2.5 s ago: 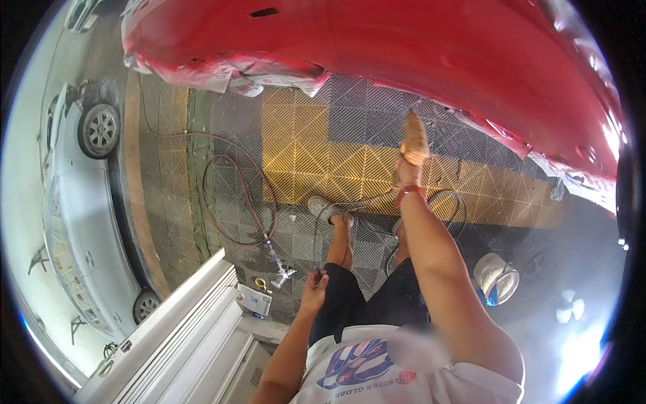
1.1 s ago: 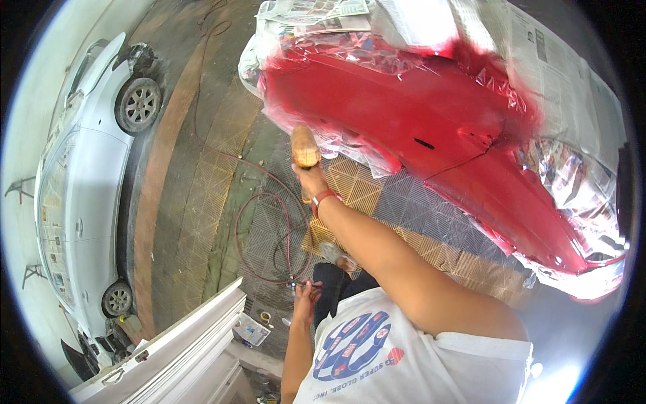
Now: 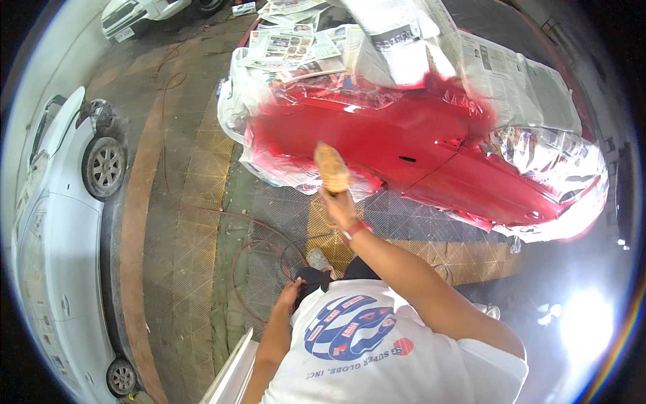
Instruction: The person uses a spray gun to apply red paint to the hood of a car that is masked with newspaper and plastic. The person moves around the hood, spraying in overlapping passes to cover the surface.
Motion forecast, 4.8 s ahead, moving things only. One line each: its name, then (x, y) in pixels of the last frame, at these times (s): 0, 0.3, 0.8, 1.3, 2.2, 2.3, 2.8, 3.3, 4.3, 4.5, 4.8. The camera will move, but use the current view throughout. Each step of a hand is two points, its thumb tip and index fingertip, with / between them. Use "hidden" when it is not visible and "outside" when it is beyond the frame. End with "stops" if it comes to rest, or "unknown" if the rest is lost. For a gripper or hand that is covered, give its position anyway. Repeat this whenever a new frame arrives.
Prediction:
yellow heat gun: (332, 169) (284, 134) (454, 174) (456, 119) (407, 126) (441, 139) (483, 141) (469, 126) (308, 121) (338, 145) (437, 185)
black power cord: (295, 252) (271, 253) (338, 230) (370, 222) (345, 223) (357, 226) (385, 226) (385, 221) (293, 227) (314, 223) (350, 231)
left hand: (300, 276)/(306, 282) (294, 282)/(300, 286) (315, 263)/(315, 264) (328, 263)/(326, 262) (315, 265)/(317, 266) (319, 263)/(320, 264) (331, 262)/(330, 261) (329, 264)/(329, 264) (298, 272)/(305, 274) (299, 268)/(306, 271) (312, 259)/(314, 263)
right hand: (325, 186)/(328, 180) (278, 153)/(280, 157) (440, 181)/(442, 179) (447, 129)/(444, 136) (397, 138)/(396, 148) (428, 149)/(425, 158) (472, 147)/(467, 156) (461, 135)/(457, 142) (302, 138)/(305, 144) (331, 162)/(335, 160) (424, 194)/(432, 189)

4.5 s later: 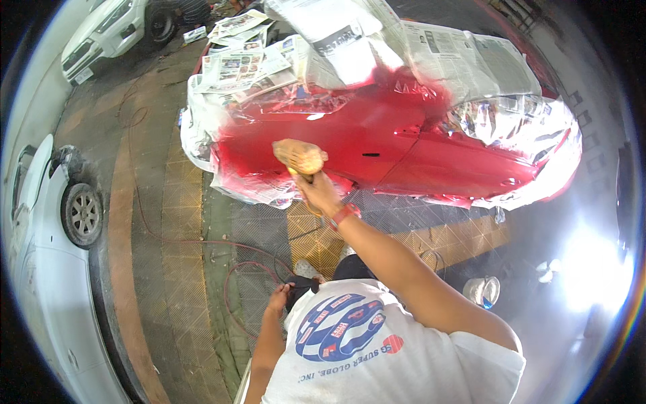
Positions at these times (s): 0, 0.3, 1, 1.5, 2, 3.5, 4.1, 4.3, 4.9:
yellow heat gun: (300, 158) (404, 177) (313, 182) (253, 194) (391, 209) (373, 218) (403, 204) (411, 177) (495, 177)
black power cord: (293, 238) (329, 239) (305, 256) (288, 267) (334, 260) (369, 257) (370, 252) (347, 251) (406, 245)
left hand: (288, 284)/(295, 286) (298, 274)/(301, 277) (293, 295)/(299, 296) (300, 306)/(306, 307) (315, 294)/(317, 297) (360, 283)/(356, 282) (361, 289)/(356, 290) (349, 302)/(343, 301) (385, 294)/(378, 291)
right hand: (296, 175)/(300, 173) (393, 189)/(401, 182) (306, 206)/(311, 194) (257, 209)/(264, 195) (375, 224)/(380, 221) (371, 226)/(376, 221) (400, 224)/(404, 216) (403, 200)/(404, 192) (488, 186)/(484, 186)

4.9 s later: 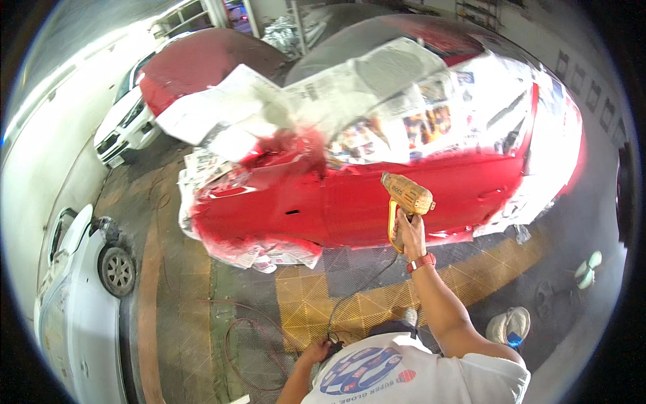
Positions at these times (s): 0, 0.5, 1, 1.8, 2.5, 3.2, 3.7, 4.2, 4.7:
yellow heat gun: (407, 195) (511, 186) (552, 135) (544, 173) (409, 188) (371, 231) (495, 209) (534, 208) (440, 239)
black power cord: (353, 294) (448, 261) (492, 207) (474, 246) (370, 277) (345, 298) (427, 275) (465, 258) (387, 305)
left hand: (328, 342)/(325, 341) (413, 299)/(407, 300) (463, 265)/(462, 264) (430, 294)/(427, 300) (337, 331)/(339, 334) (326, 346)/(330, 349) (384, 319)/(379, 322) (426, 308)/(419, 310) (359, 349)/(358, 352)
right hand: (397, 210)/(397, 211) (506, 195)/(505, 199) (549, 135)/(544, 138) (537, 175)/(535, 179) (409, 204)/(409, 208) (368, 245)/(371, 234) (490, 223)/(494, 218) (523, 210)/(522, 214) (433, 256)/(436, 249)

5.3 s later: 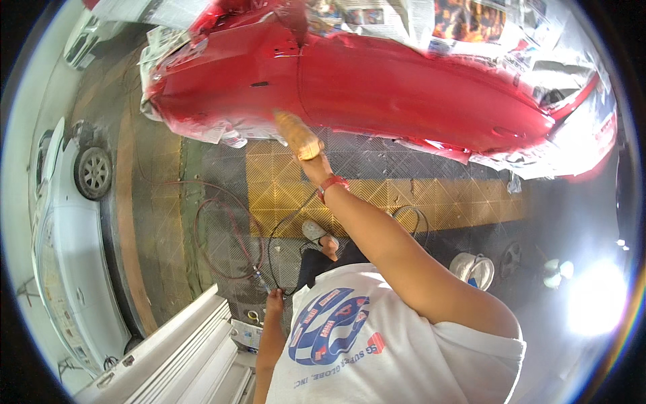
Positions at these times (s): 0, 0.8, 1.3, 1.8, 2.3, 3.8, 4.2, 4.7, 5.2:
yellow heat gun: (299, 136) (495, 169) (527, 182) (435, 162) (320, 144) (486, 184) (413, 170) (326, 155) (334, 156)
black power cord: (275, 230) (418, 200) (452, 200) (363, 219) (284, 247) (446, 203) (396, 190) (353, 191) (311, 191)
left hand: (278, 289)/(283, 291) (369, 239)/(363, 233) (404, 244)/(397, 235) (333, 272)/(327, 273) (298, 292)/(295, 293) (465, 217)/(464, 208) (421, 230)/(423, 221) (304, 224)/(301, 222) (332, 219)/(323, 209)
right hand: (294, 158)/(300, 145) (483, 180)/(488, 176) (513, 179)/(513, 181) (423, 178)/(428, 172) (312, 164)/(318, 155) (474, 187)/(479, 189) (401, 180)/(410, 176) (317, 166)/(323, 160) (326, 167)/(329, 165)

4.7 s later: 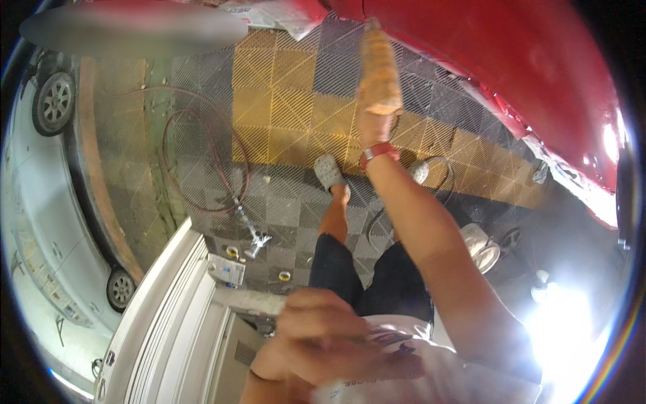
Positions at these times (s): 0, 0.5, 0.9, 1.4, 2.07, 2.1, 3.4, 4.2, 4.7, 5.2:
yellow heat gun: (380, 71) (398, 79) (513, 141) (551, 183) (452, 110) (445, 105) (505, 144) (503, 136) (366, 70) (433, 94)
black power cord: (404, 137) (336, 121) (421, 175) (466, 195) (375, 172) (370, 170) (433, 183) (421, 165) (305, 184) (336, 173)
left hand: (373, 314)/(365, 303) (364, 175)/(351, 153) (397, 193)/(388, 186) (413, 225)/(408, 215) (366, 269)/(362, 251) (366, 269)/(361, 251) (403, 242)/(402, 225) (395, 240)/(388, 233) (333, 241)/(329, 240) (350, 243)/(344, 242)
right hand: (361, 87)/(371, 78) (381, 94)/(383, 90) (496, 145)/(497, 144) (541, 177)/(539, 178) (438, 121)/(441, 118) (430, 117)/(433, 113) (494, 148)/(500, 146) (489, 141)/(494, 140) (357, 86)/(362, 76) (416, 110)/(424, 100)

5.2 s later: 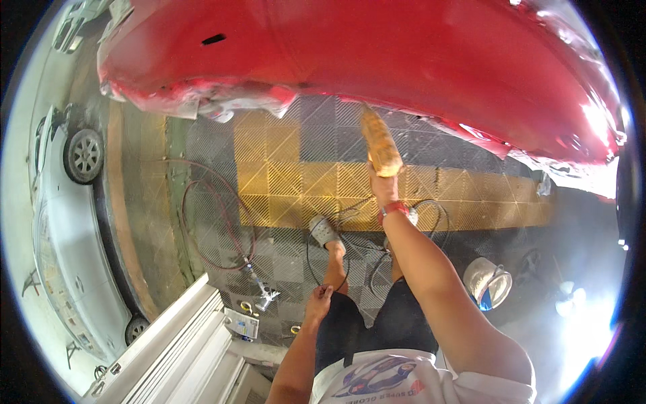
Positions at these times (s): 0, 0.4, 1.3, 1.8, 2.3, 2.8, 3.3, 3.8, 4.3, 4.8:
yellow heat gun: (381, 143) (500, 175) (481, 160) (279, 124) (445, 145) (563, 200) (563, 174) (396, 133) (383, 111) (565, 190)
black power cord: (315, 227) (412, 218) (372, 217) (251, 235) (337, 215) (478, 228) (460, 215) (304, 219) (294, 217) (447, 214)
left hand: (331, 286)/(329, 286) (382, 285)/(377, 282) (344, 286)/(339, 284) (266, 293)/(270, 293) (302, 288)/(298, 284) (404, 279)/(399, 273) (383, 276)/(375, 267) (284, 283)/(278, 279) (285, 282)/(281, 278) (384, 263)/(373, 258)
right hand: (367, 162)/(375, 150) (487, 187)/(492, 182) (464, 173)/(472, 167) (274, 151)/(287, 136) (425, 168)/(437, 152) (553, 203)/(552, 200) (547, 178)/(547, 176) (376, 169)/(388, 146) (377, 156)/(385, 127) (556, 205)/(560, 195)

